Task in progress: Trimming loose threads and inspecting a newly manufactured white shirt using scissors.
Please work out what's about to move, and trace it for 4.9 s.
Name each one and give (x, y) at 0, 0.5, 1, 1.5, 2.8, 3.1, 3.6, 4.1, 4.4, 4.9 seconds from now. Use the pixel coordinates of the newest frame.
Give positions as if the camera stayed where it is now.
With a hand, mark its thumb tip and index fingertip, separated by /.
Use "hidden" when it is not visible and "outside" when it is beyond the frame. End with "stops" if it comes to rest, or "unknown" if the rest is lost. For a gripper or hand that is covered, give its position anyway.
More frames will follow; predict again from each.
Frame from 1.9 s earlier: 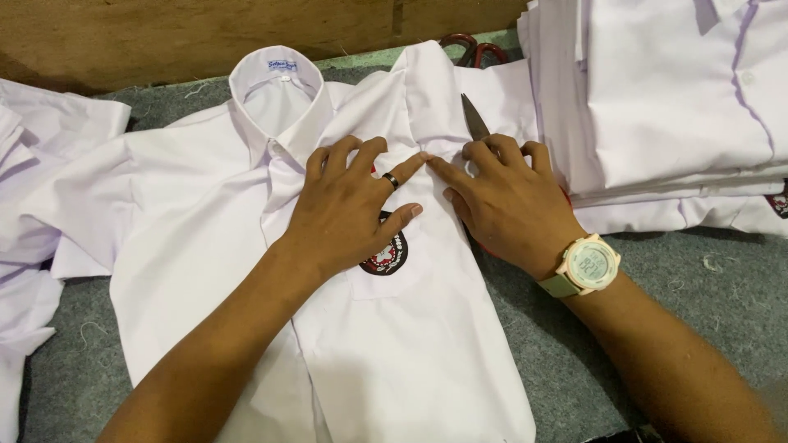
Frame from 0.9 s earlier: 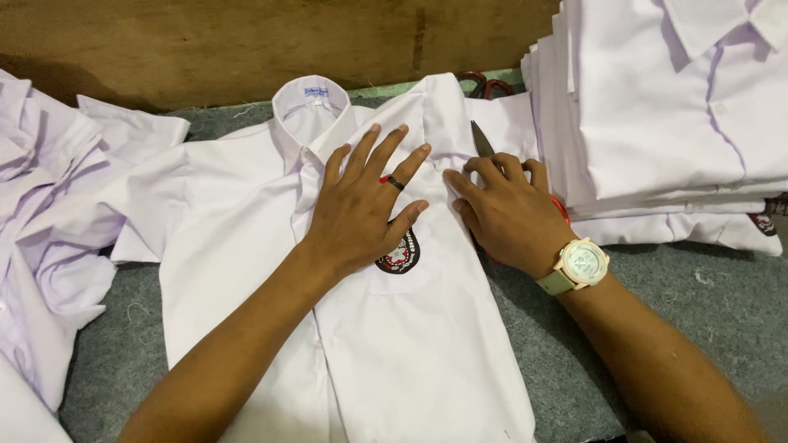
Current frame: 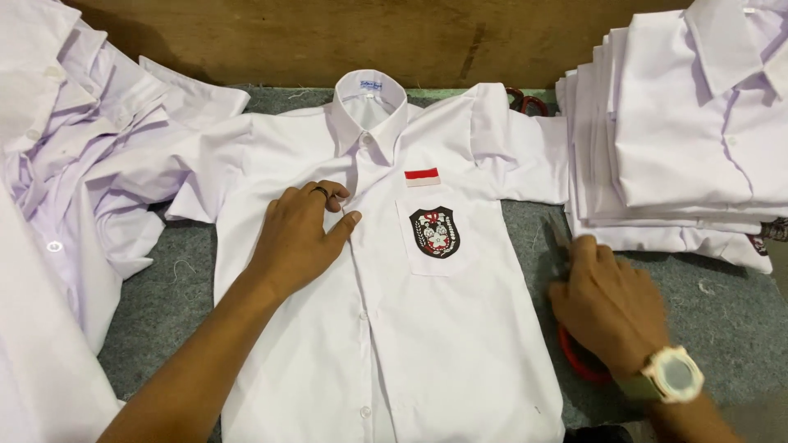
white short-sleeved shirt with pocket badge: (367, 271) (369, 274) (372, 264) (367, 263) (365, 268) (372, 272) (370, 274) (366, 252) (363, 261) (362, 263)
large red-handled scissors: (574, 289) (637, 315) stops
left hand: (351, 214)/(343, 202) (335, 225)/(369, 196) (340, 241)/(354, 211) (352, 248)/(356, 233) (373, 232)/(355, 197) (365, 261)/(385, 247) (244, 105)/(223, 82) (172, 52)/(151, 65) (211, 99)/(164, 52) (464, 101)/(451, 85)
right hand: (554, 287)/(581, 265) (484, 263)/(494, 250) (375, 227)/(390, 243) (383, 237)/(390, 244) (389, 215)/(384, 211) (369, 146)/(366, 136) (474, 112)/(505, 117) (524, 47)/(586, 49) (554, 48)/(570, 50) (493, 179)/(511, 182)

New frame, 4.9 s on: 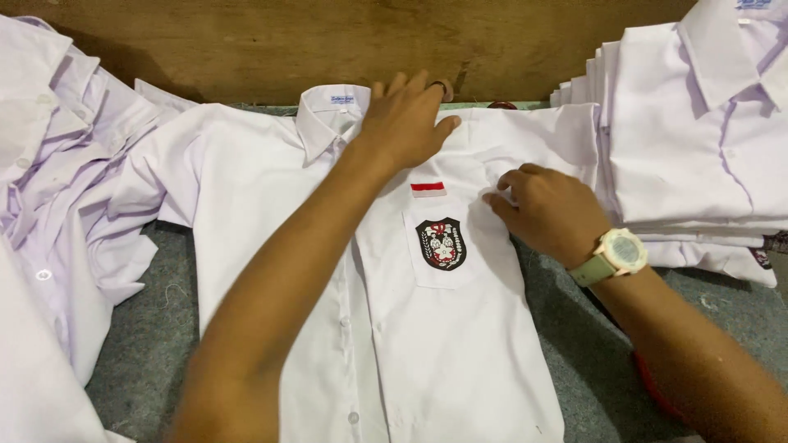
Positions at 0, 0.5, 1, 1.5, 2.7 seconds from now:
white short-sleeved shirt with pocket badge: (357, 283) (361, 271) (357, 276) (362, 276) (357, 301)
left hand: (457, 118)/(444, 102) (473, 99)/(464, 111) (471, 88)/(466, 76) (490, 417)/(523, 354) outside
right hand: (487, 197)/(506, 198) (497, 201)/(501, 204) (532, 200)/(552, 208) (547, 230)/(556, 221) (448, 352)/(448, 286)

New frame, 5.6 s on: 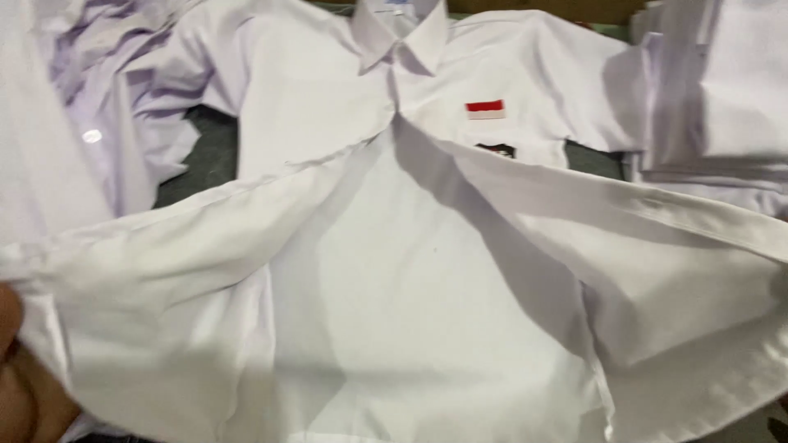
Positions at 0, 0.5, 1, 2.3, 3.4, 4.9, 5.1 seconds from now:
white short-sleeved shirt with pocket badge: (406, 234) (390, 232) (396, 218) (395, 212) (401, 203) stops
left hand: outside/(40, 262) outside/(28, 285) outside/(360, 442) (380, 118)/(374, 120) (398, 107)/(392, 93) (396, 94)/(392, 91) (394, 97)/(392, 89)

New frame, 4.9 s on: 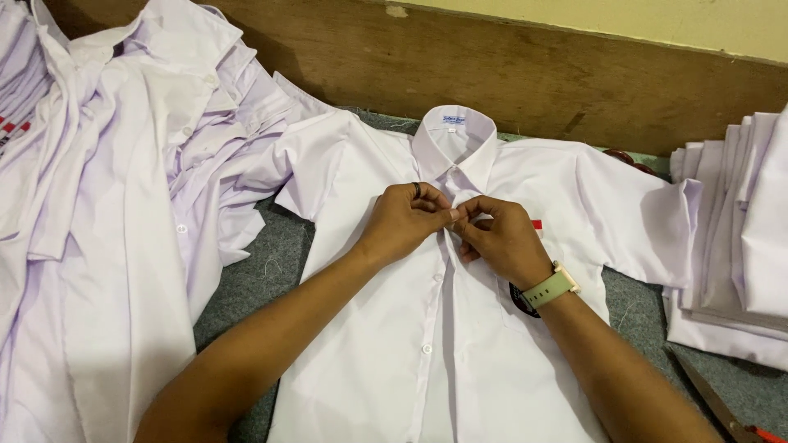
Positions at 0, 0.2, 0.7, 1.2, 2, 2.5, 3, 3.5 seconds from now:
left hand: (451, 214)/(448, 209) (448, 213)/(447, 205) (447, 216)/(439, 188) (440, 219)/(429, 181) (439, 220)/(425, 156) (438, 219)/(420, 161) (447, 243)/(429, 193) (456, 267)/(440, 214)
right hand: (453, 220)/(457, 225) (451, 223)/(456, 226) (450, 226)/(457, 220) (455, 227)/(453, 219) (456, 229)/(451, 219) (458, 222)/(449, 216) (460, 218)/(454, 209) (449, 185)/(453, 168)

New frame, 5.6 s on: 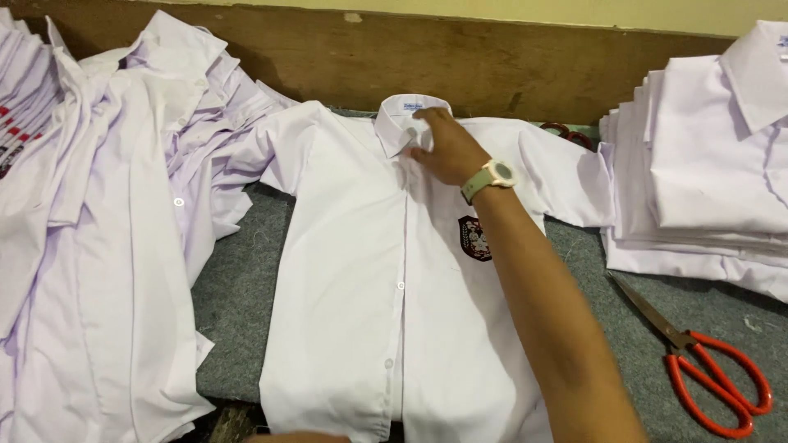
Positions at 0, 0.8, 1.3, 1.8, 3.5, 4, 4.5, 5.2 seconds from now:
white short-sleeved shirt with pocket badge: (406, 277) (418, 263) (421, 257) (418, 249) (428, 253) (431, 268) (431, 248) (432, 249)
right hand: (420, 154)/(422, 121) (557, 96)/(569, 99) (588, 86)/(580, 86) (494, 336)/(493, 302) (517, 437)/(494, 410) (449, 231)/(457, 232) (440, 215)/(444, 228) (441, 215)/(442, 227)

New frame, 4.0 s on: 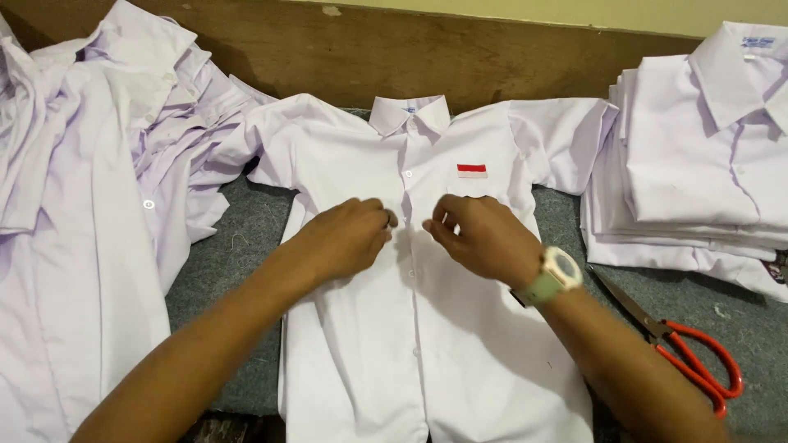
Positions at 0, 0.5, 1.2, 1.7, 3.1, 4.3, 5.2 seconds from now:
white short-sleeved shirt with pocket badge: (415, 265) (414, 245) stops
left hand: (382, 232)/(378, 235) (406, 216)/(406, 214) (408, 209)/(412, 212) (408, 208)/(416, 207) (407, 219)/(409, 202) (410, 210)/(406, 203) (409, 211)/(404, 191)
right hand: (433, 227)/(440, 228) (422, 212)/(427, 224) (423, 212)/(424, 223) (427, 214)/(424, 224) (428, 219)/(421, 222) (422, 227)/(422, 216) (418, 227)/(422, 216)

